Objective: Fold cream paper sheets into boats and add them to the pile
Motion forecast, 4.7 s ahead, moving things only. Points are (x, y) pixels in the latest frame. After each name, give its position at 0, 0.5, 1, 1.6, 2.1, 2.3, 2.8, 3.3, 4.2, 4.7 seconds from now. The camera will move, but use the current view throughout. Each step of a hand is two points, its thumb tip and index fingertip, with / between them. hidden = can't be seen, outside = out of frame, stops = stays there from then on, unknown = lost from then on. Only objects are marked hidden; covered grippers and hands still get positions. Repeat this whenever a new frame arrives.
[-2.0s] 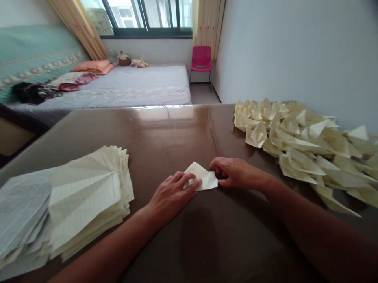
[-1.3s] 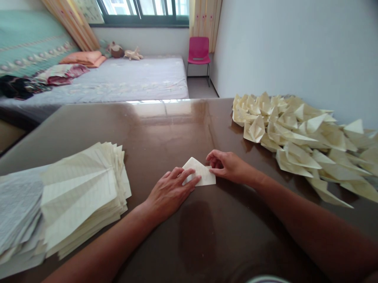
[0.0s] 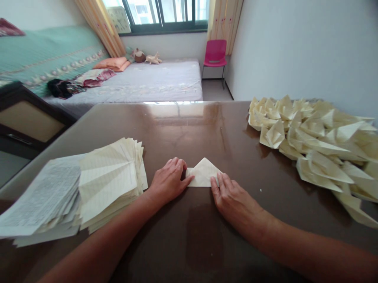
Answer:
left hand: (191, 175)/(185, 171) (193, 174)/(190, 169) (192, 174)/(186, 170) (189, 173)/(190, 167) (192, 173)/(197, 171) (192, 179)/(199, 176) (192, 184)/(198, 180) (200, 190)/(197, 183) (199, 188)/(197, 184) (198, 185)/(198, 183)
right hand: (222, 193)/(212, 178) (221, 193)/(212, 178) (219, 193)/(211, 178) (219, 193)/(211, 177) (219, 192)/(211, 178) (219, 191)/(211, 177) (219, 182)/(210, 171) (221, 182)/(212, 175) (222, 182)/(217, 183) (224, 178)/(223, 179)

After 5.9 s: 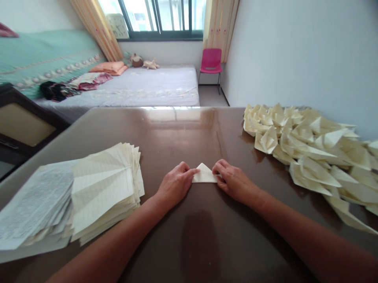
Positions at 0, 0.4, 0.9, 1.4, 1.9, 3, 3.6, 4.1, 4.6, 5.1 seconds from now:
folded cream paper sheet: (204, 174) (204, 174) (203, 176) (205, 176) (206, 174) (207, 183) (207, 182) (207, 183) (207, 170) (216, 185)
left hand: (193, 177)/(200, 171) (201, 191)/(208, 184) (198, 192)/(207, 184) (190, 187)/(197, 181) (192, 186)/(201, 180) (202, 186)/(206, 174) (204, 184)/(207, 171) (201, 182)/(205, 169) (196, 174)/(194, 166) (205, 187)/(202, 180)
right hand: (219, 178)/(214, 176) (220, 177)/(213, 177) (215, 191)/(209, 181) (220, 183)/(219, 182) (220, 176)/(219, 176) (216, 180)/(214, 177) (214, 181)/(212, 177) (217, 179)/(216, 179) (223, 174)/(222, 177) (211, 188)/(212, 162)

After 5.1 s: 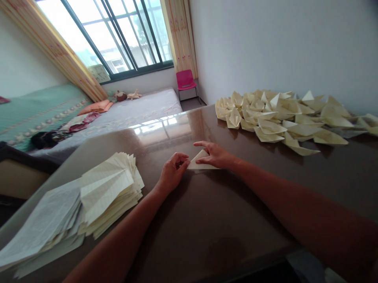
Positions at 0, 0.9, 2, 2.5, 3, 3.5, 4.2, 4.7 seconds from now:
folded cream paper sheet: (200, 160) (198, 156) (189, 154) (192, 162) (195, 163) (194, 167) (199, 167) (199, 169)
left hand: (190, 163)/(188, 159) (188, 162)/(187, 168) (178, 155)/(180, 153) (188, 161)/(188, 153) (191, 164)/(193, 153) (184, 167)/(186, 164) (190, 175)/(195, 173) (190, 176)/(197, 173)
right hand: (196, 163)/(193, 144) (196, 157)/(193, 149) (197, 159)/(199, 153) (196, 163)/(195, 158) (196, 163)/(189, 156) (200, 163)/(197, 160) (212, 162)/(204, 167) (194, 166)/(192, 167)

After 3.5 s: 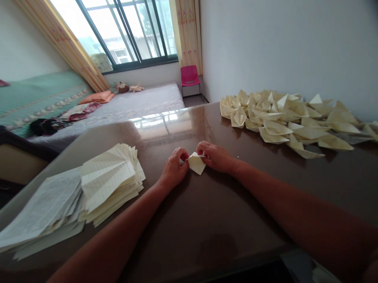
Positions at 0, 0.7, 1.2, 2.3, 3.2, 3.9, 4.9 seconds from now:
left hand: (186, 162)/(189, 159) (192, 170)/(197, 169) (192, 171)/(199, 168) (194, 170)/(196, 169) (193, 160)/(194, 155) (193, 170)/(197, 165) (190, 171)/(198, 168)
right hand: (203, 158)/(200, 156) (214, 159)/(206, 163) (197, 162)/(194, 163) (208, 166)/(203, 165) (205, 157)/(204, 157) (206, 157)/(204, 158) (203, 163)/(209, 160)

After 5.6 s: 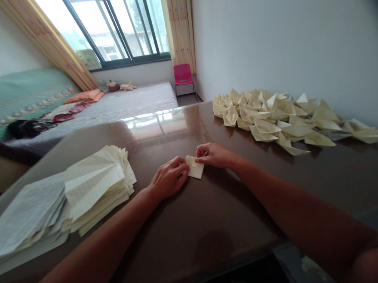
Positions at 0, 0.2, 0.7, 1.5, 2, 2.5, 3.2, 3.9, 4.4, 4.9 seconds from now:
folded cream paper sheet: (195, 167) (193, 164) (183, 152) (190, 162) (190, 162) (191, 162) (193, 161) (191, 161) (187, 161) (182, 160)
left hand: (187, 172)/(190, 171) (185, 166)/(185, 163) (181, 159)/(179, 157) (186, 170)/(189, 169) (184, 164)/(186, 155) (184, 166)/(192, 159) (183, 173)/(189, 165) (183, 171)/(187, 167) (179, 160)/(182, 153) (184, 163)/(184, 152)
right hand: (197, 162)/(199, 161) (193, 158)/(194, 152) (188, 163)/(190, 154) (200, 166)/(198, 167) (196, 159)/(196, 158) (195, 160)/(193, 158) (206, 168)/(203, 167) (200, 160)/(196, 156) (190, 166)/(187, 156) (186, 166)/(180, 158)

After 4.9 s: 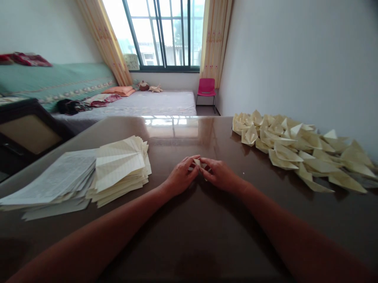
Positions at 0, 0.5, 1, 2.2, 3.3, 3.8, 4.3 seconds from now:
folded cream paper sheet: (198, 164) (200, 169) (201, 169) (200, 175) (204, 175) (201, 173) (200, 171)
left hand: (199, 167)/(201, 157) (198, 167)/(202, 156) (199, 171)/(203, 156) (190, 180)/(202, 180) (196, 186)/(202, 186) (198, 180)/(198, 170) (200, 171)/(198, 170)
right hand: (200, 170)/(195, 162) (202, 169)/(195, 163) (203, 167)/(199, 165) (202, 179)/(204, 176) (207, 172)/(200, 168) (204, 174)/(200, 166) (201, 169)/(201, 168)

